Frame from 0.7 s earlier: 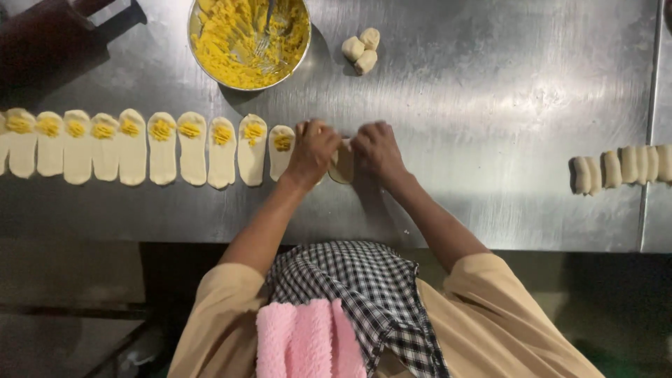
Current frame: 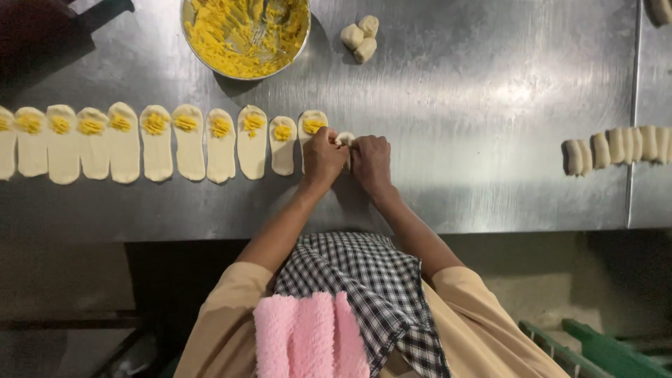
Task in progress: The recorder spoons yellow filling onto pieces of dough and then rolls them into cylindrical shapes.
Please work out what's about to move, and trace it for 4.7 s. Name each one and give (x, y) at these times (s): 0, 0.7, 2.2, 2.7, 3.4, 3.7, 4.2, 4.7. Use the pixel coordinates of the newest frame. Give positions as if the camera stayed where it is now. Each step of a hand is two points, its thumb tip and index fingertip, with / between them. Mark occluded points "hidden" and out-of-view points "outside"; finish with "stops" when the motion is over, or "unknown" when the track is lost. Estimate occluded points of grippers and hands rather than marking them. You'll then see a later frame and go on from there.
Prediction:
flat dough strip with yellow filling: (346, 145) (329, 153) hidden hidden hidden hidden hidden hidden
left hand: (345, 146)/(339, 137) (342, 193)/(345, 164) (338, 206)/(342, 177) (335, 208)/(338, 184) (223, 208)/(218, 194) (183, 202)/(171, 191) stops
right hand: (354, 153)/(356, 148) (327, 105)/(336, 115) (321, 115)/(334, 117) (308, 126)/(323, 133) (317, 122)/(327, 129) (315, 127)/(324, 137) (317, 153)/(333, 147) (317, 185)/(336, 161)

